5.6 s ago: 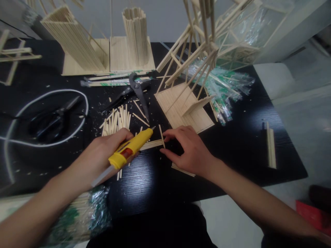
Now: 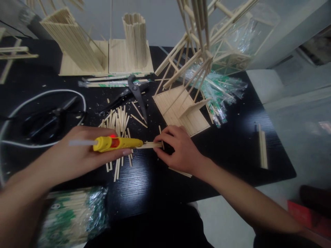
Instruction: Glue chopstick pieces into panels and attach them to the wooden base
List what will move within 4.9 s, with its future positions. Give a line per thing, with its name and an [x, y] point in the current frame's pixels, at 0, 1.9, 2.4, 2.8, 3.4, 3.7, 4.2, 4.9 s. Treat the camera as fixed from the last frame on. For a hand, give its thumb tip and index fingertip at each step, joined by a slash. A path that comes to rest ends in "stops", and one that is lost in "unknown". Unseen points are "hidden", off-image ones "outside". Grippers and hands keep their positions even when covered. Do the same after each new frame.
yellow hot glue gun: [117, 143] [100, 125] [134, 136] [135, 137] [135, 138] [135, 139] [127, 134] [119, 127]
small chopstick panel: [151, 145] [149, 145] [150, 145] [150, 145] [150, 145] [148, 146] [148, 150] [142, 163]
left hand: [130, 153]/[116, 152] [119, 136]/[116, 130] [141, 148]/[136, 140] [140, 148]/[136, 142] [139, 147]/[136, 141] [137, 149]/[134, 143] [138, 150]/[134, 143] [139, 148]/[134, 140]
right hand: [157, 147]/[156, 144] [156, 147]/[155, 144] [156, 147]/[154, 144] [156, 147]/[154, 144] [162, 144]/[162, 138] [178, 147]/[179, 151] [153, 154]/[150, 145] [143, 154]/[141, 159]

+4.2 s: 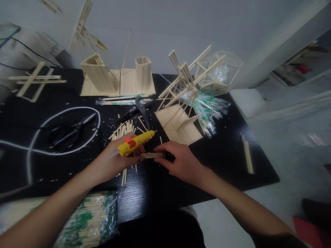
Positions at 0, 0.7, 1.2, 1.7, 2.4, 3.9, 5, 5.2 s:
yellow hot glue gun: [136, 143] [132, 137] [128, 134] [130, 134] [126, 131] [124, 132] [117, 128] [117, 129]
small chopstick panel: [152, 156] [148, 166] [147, 163] [146, 163] [146, 158] [144, 156] [128, 159] [124, 162]
left hand: [145, 156]/[141, 150] [146, 154]/[142, 147] [144, 150]/[141, 147] [145, 150]/[141, 145] [143, 147]/[137, 144] [141, 147]/[136, 143] [126, 146]/[126, 144] [124, 149]/[124, 146]
right hand: [156, 159]/[154, 152] [149, 159]/[147, 163] [149, 155]/[148, 160] [147, 157]/[146, 162] [189, 133]/[193, 147] [138, 169]/[139, 156] [144, 162]/[137, 153] [142, 168]/[134, 154]

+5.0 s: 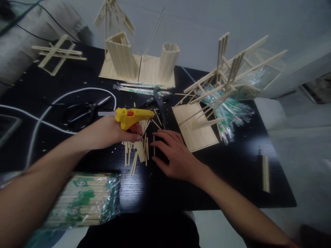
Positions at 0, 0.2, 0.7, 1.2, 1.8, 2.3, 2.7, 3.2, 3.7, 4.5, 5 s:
yellow hot glue gun: [133, 116] [134, 118] [134, 119] [138, 121] [143, 122] [151, 119] [161, 128] [150, 121] [152, 126] [151, 127] [147, 127]
small chopstick panel: [140, 151] [136, 153] [137, 155] [144, 161] [152, 158] [160, 150] [162, 153] [157, 148] [161, 149] [162, 150] [162, 153]
short chopstick piece: [154, 145] [155, 148] [157, 151] [160, 155] [167, 158] [182, 146] [186, 132] [188, 132] [186, 129] [182, 132] [175, 140]
left hand: [141, 138]/[140, 135] [139, 139]/[138, 137] [140, 141]/[138, 137] [145, 146]/[143, 140] [154, 144]/[149, 140] [162, 139]/[157, 134] [163, 142]/[160, 135] [159, 136]/[153, 128] [156, 136]/[150, 133] [157, 139]/[150, 134] [156, 139]/[148, 137]
right hand: [155, 157]/[149, 146] [153, 163]/[147, 147] [144, 167]/[142, 154] [162, 138]/[162, 144] [158, 142]/[161, 145] [175, 135]/[174, 132] [183, 129]/[179, 128] [179, 134]/[179, 129] [180, 132]/[178, 128] [178, 134]/[172, 131] [173, 137]/[176, 135]

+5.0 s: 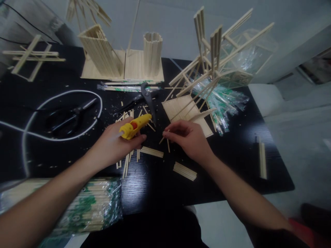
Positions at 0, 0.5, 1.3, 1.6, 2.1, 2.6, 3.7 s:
yellow hot glue gun: [135, 126] [134, 125] [115, 93] [140, 117] [133, 131] [140, 136] [131, 132]
short chopstick piece: [164, 136] [160, 141] [153, 148] hidden hidden hidden hidden
left hand: [146, 137]/[138, 137] [151, 135]/[143, 131] [134, 101]/[128, 99] [151, 122]/[141, 125] [143, 138]/[131, 132] [148, 142]/[136, 138] [142, 137]/[136, 131]
right hand: [161, 134]/[166, 131] [153, 143]/[157, 136] [154, 159]/[153, 148] [160, 152]/[155, 149] [158, 151]/[154, 150] [164, 154]/[156, 151] [160, 162]/[153, 154]

